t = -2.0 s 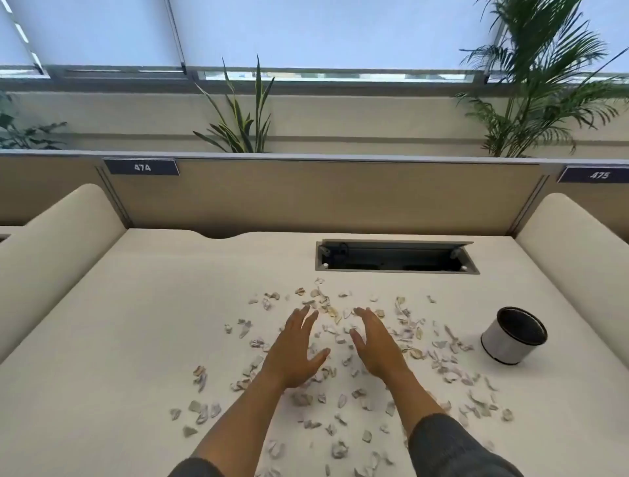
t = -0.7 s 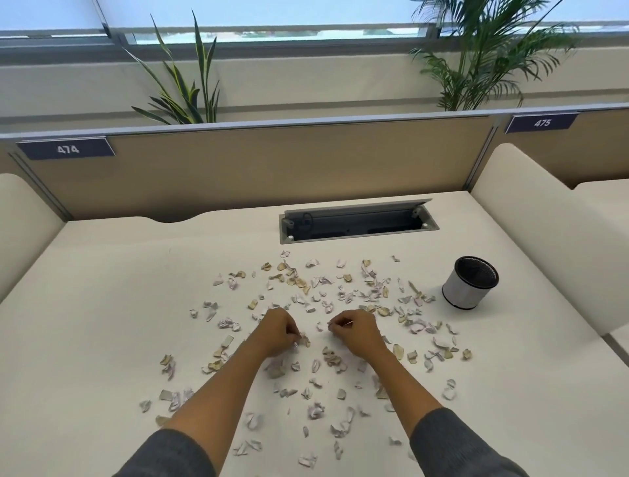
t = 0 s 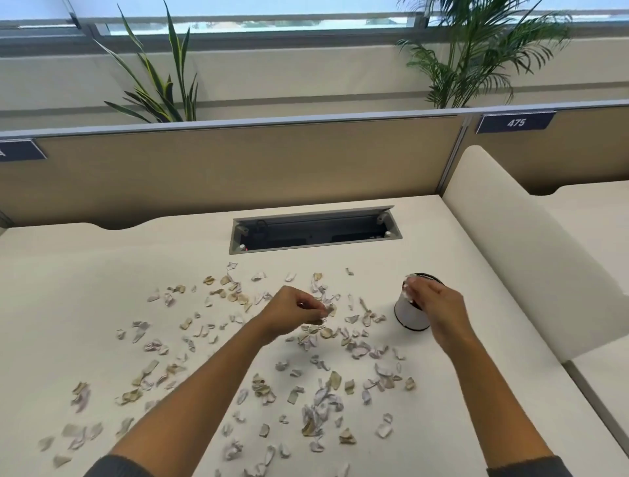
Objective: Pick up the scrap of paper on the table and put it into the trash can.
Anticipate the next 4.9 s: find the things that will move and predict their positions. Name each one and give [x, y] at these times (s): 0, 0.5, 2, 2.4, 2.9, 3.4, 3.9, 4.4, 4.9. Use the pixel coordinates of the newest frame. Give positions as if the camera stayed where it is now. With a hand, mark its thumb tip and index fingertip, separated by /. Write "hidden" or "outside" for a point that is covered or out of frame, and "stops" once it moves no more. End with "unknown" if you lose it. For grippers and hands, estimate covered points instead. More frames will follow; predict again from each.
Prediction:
small bunch of paper scraps: [327, 312] [408, 289] hidden hidden hidden hidden hidden hidden hidden
small bunch of white paper scraps: [409, 281] [423, 289] hidden hidden hidden hidden hidden hidden hidden
small bunch of white paper scraps: hidden [387, 368] [384, 366] [382, 362] [381, 360] [419, 294] [423, 302] hidden hidden
small bunch of white paper scraps: hidden [366, 344] [359, 353] [354, 352] [348, 352] [361, 339] [400, 313] [431, 284] hidden
left hand: [324, 315]/[324, 314] [404, 294]/[402, 295] [352, 356]/[357, 344] [328, 356]/[340, 360] [339, 348]/[342, 350] [353, 341]/[356, 341] [394, 313]/[397, 315] [424, 284]/[422, 281] [395, 305]/[406, 303]
right hand: [409, 281]/[406, 281] [440, 283]/[437, 276] [368, 379]/[371, 348] [381, 364]/[374, 362] [389, 360]/[385, 359] [425, 298]/[423, 292] [447, 299]/[444, 290] [452, 304]/[447, 296] [432, 319]/[424, 313]

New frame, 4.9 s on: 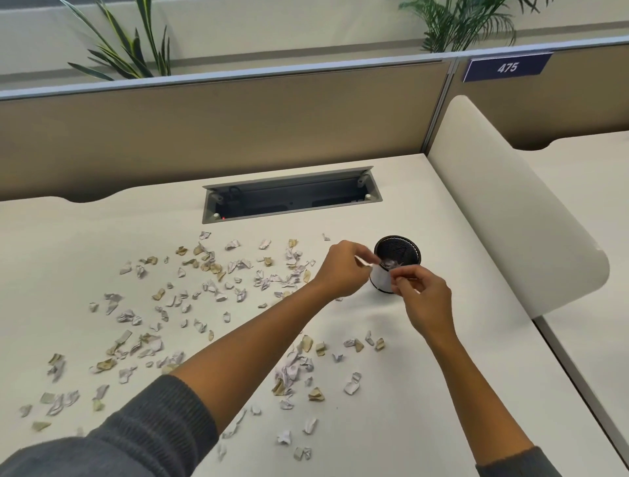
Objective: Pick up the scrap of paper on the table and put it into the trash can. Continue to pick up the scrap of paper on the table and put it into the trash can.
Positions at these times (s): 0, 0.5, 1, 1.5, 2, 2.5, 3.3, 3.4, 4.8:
small bunch of paper scraps: [366, 342] [368, 343] [340, 352] [340, 354] [365, 309] [392, 258] hidden hidden hidden
small bunch of white paper scraps: [300, 356] [304, 358] [308, 359] [303, 355] [324, 312] [375, 263] [391, 264] hidden hidden
left hand: [362, 271]/[374, 267] [314, 371]/[317, 330] [318, 368]/[318, 348] [305, 357]/[308, 356] [326, 318]/[324, 313] [374, 269]/[373, 265] [372, 254]/[382, 243] [357, 258]/[371, 248] [280, 372]/[281, 362]
right hand: [400, 282]/[391, 277] [353, 347]/[362, 331] [326, 360]/[332, 345] [337, 351]/[336, 351] [377, 275]/[378, 276] [395, 255]/[395, 255] [416, 256]/[411, 251] [410, 258]/[406, 252] [287, 387]/[286, 358]

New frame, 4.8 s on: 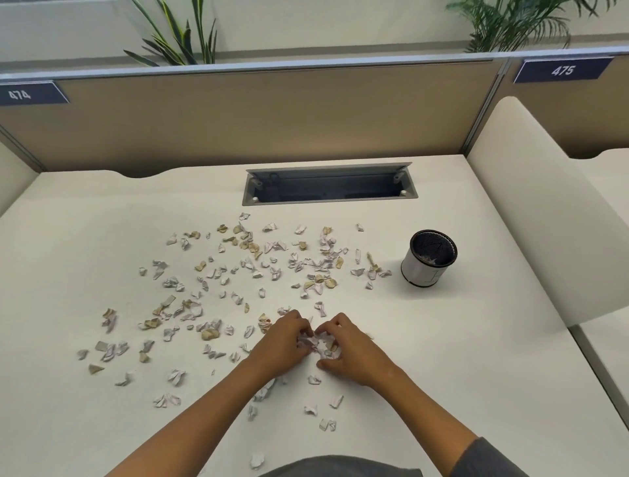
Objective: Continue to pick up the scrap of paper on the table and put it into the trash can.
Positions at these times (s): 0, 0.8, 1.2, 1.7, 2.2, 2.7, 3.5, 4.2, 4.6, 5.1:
handful of white and tan paper scraps: [322, 345] [320, 332] [345, 331] [352, 331] [419, 274] [431, 250] hidden hidden hidden hidden
small bunch of paper scraps: hidden hidden hidden [374, 272] [374, 272] [374, 272] [359, 271] [359, 285] [360, 293] [376, 254]
left hand: [310, 346]/[312, 337] [305, 339]/[301, 337] [342, 331]/[341, 331] [344, 309]/[346, 308] [320, 336]/[320, 308] [316, 336]/[316, 304] [320, 328]/[318, 307] [326, 282]/[316, 266] [327, 285]/[326, 277] [306, 286]/[314, 288]
right hand: [316, 361]/[317, 334] [334, 327]/[334, 324] [337, 320]/[334, 322] [347, 315]/[338, 313] [418, 256]/[414, 252] [451, 215]/[431, 219] [361, 290]/[357, 267] [364, 288]/[359, 292] [360, 294]/[354, 296] [378, 255]/[376, 253]

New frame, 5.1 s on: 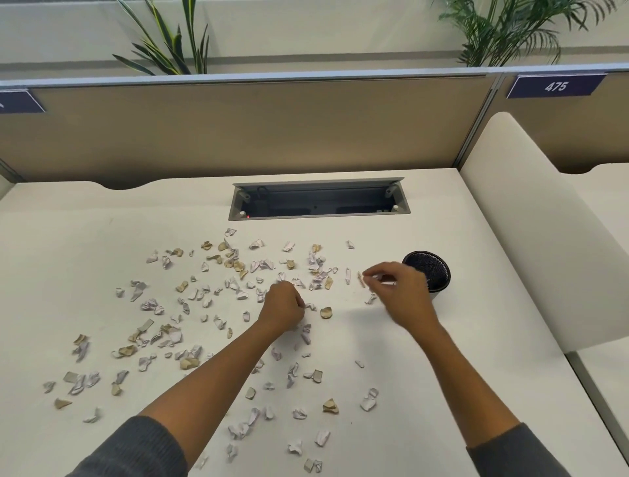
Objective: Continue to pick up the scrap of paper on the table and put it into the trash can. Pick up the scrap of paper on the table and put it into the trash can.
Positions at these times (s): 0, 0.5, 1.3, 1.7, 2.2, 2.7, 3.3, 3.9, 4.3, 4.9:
small bunch of paper scraps: [366, 278] [421, 267] hidden hidden hidden hidden hidden hidden hidden hidden
bunch of white and tan paper scraps: [304, 305] [311, 302] [425, 267] hidden hidden hidden hidden hidden hidden hidden
bunch of white and tan paper scraps: [325, 313] [325, 313] [325, 313] [325, 313] [325, 313] [325, 313] [340, 292] [353, 273] [325, 281] [341, 296]
left hand: [293, 309]/[301, 311] [313, 299]/[315, 296] [420, 263]/[426, 259] [383, 261]/[396, 260] [305, 315]/[313, 301] [317, 339]/[309, 313] [297, 327]/[300, 327] [298, 317]/[305, 313] [312, 333]/[315, 325] [300, 336]/[307, 335]
right hand: [368, 280]/[365, 277] [424, 260]/[420, 255] [453, 267]/[443, 255] [429, 267]/[424, 254] [361, 317]/[362, 295] [323, 321]/[326, 298] [333, 324]/[327, 326] [347, 276]/[355, 268] [317, 283]/[332, 271] [345, 299]/[338, 301]

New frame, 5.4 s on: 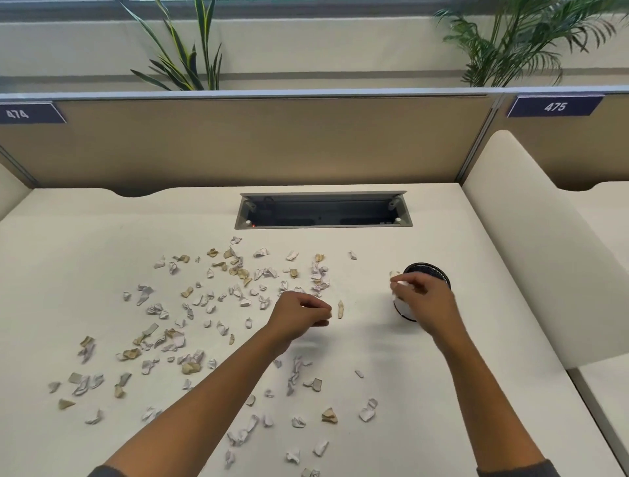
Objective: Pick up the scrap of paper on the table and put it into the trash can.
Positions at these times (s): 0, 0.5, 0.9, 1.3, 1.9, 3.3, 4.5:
small bunch of paper scraps: [345, 319] [387, 298] [424, 280] hidden hidden hidden hidden
bunch of white and tan paper scraps: [396, 281] [424, 290] hidden hidden hidden hidden hidden
small bunch of white paper scraps: hidden hidden [295, 289] [295, 289] [299, 284] [294, 304] [423, 273]
small bunch of white paper scraps: hidden [320, 281] [320, 281] [320, 281] [320, 281] [330, 302] [428, 290]
left hand: [328, 315]/[329, 313] [389, 291]/[390, 289] [421, 276]/[421, 273] [379, 285]/[391, 283] [301, 300]/[302, 278] [288, 305]/[294, 304] [418, 273]/[421, 271]
right hand: [394, 286]/[392, 283] [441, 284]/[432, 270] [450, 283]/[443, 271] [440, 283]/[432, 274] [359, 296]/[352, 290] [327, 306]/[329, 303] [446, 274]/[443, 268]

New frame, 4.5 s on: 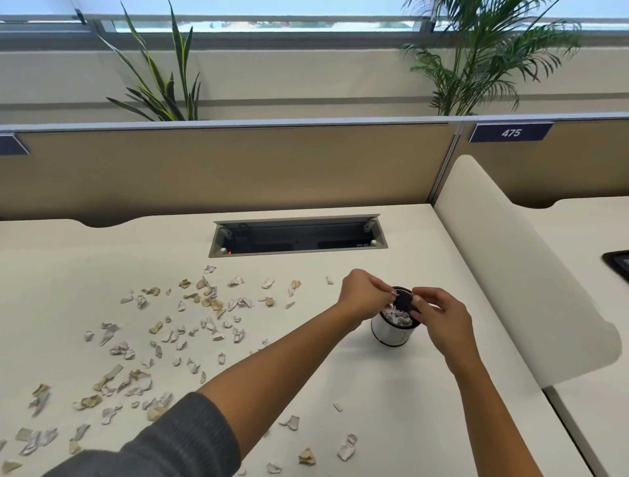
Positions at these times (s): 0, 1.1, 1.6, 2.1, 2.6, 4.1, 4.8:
bunch of white and tan paper scraps: hidden [288, 301] [283, 304] [273, 310] [262, 316] hidden [256, 348]
small bunch of paper scraps: hidden [316, 337] [320, 315] [323, 295] [326, 278] [288, 327] [252, 349]
left hand: [390, 299]/[393, 297] [281, 310]/[287, 293] [277, 312]/[282, 297] [251, 324]/[264, 326] [261, 320]/[270, 315] [279, 333]/[282, 323] [248, 333]/[261, 334]
right hand: [418, 298]/[414, 292] [343, 316]/[335, 309] [317, 344]/[310, 324] [324, 330]/[315, 332] [335, 289]/[329, 276] [294, 323]/[290, 318] [297, 327]/[283, 319]

